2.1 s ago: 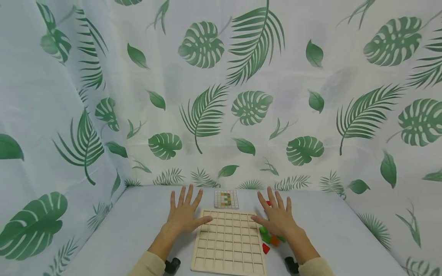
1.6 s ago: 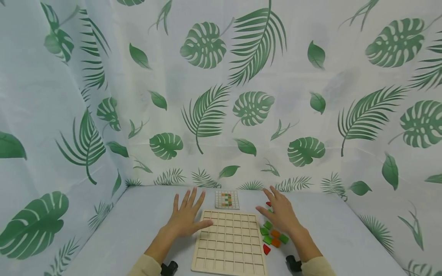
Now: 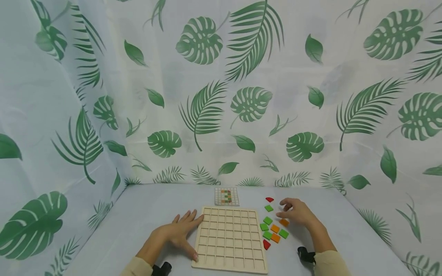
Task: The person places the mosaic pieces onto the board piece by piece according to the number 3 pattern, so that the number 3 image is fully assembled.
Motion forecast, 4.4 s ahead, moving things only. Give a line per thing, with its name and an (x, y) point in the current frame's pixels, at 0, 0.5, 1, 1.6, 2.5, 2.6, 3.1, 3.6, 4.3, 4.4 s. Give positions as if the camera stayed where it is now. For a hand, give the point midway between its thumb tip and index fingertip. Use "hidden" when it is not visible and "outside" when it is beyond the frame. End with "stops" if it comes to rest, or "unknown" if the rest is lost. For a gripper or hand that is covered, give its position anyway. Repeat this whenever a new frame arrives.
orange square tile: (284, 222) (284, 224) (281, 220) (279, 219) (237, 204) (236, 206) (229, 209) (223, 217) stops
right hand: (285, 210) (289, 221) (287, 220) (285, 219) (244, 204) (242, 205) (234, 210) (228, 217) (227, 220) (227, 220)

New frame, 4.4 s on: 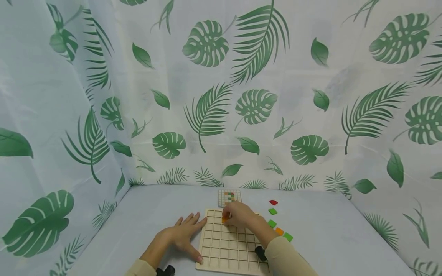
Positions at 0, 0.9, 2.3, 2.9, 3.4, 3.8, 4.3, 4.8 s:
right hand: (231, 222) (230, 221) (249, 201) (260, 199) (267, 199) (272, 203) (276, 208) (277, 212)

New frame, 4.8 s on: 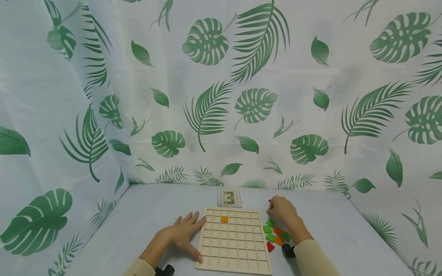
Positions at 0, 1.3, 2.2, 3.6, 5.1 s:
green square tile: hidden hidden (243, 202) (233, 216) (232, 219)
right hand: (277, 211) (263, 202) (248, 204) (240, 219) (238, 221)

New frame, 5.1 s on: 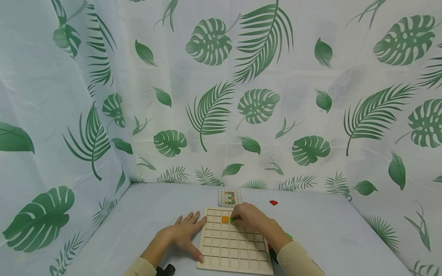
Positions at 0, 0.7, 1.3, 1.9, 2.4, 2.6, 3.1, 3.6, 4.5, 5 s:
right hand: (239, 222) (239, 222) (239, 217) (246, 200) (254, 195) (257, 194) (264, 195) (273, 201) (278, 205) (275, 205)

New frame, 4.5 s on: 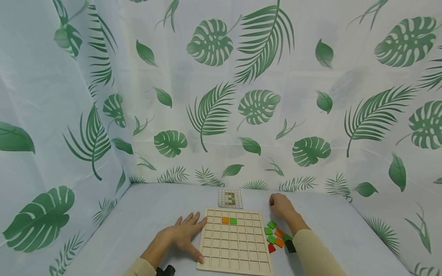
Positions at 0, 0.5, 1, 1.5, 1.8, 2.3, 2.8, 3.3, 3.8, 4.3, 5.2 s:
red corner tile: hidden hidden (261, 203) (255, 205) (248, 209) (244, 215) (243, 218) (243, 219) stops
right hand: (278, 205) (275, 206) (267, 201) (261, 202) (254, 205) (250, 212) (249, 214) (248, 216) (248, 219) stops

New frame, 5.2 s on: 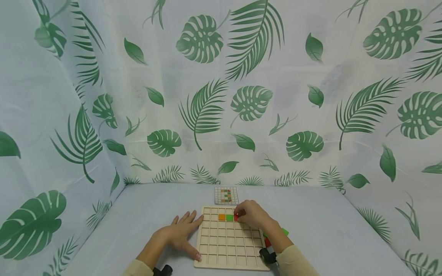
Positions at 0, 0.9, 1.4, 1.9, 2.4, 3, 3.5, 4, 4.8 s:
right hand: (243, 217) (244, 217) (244, 209) (253, 205) (260, 206) (269, 210) (273, 217) stops

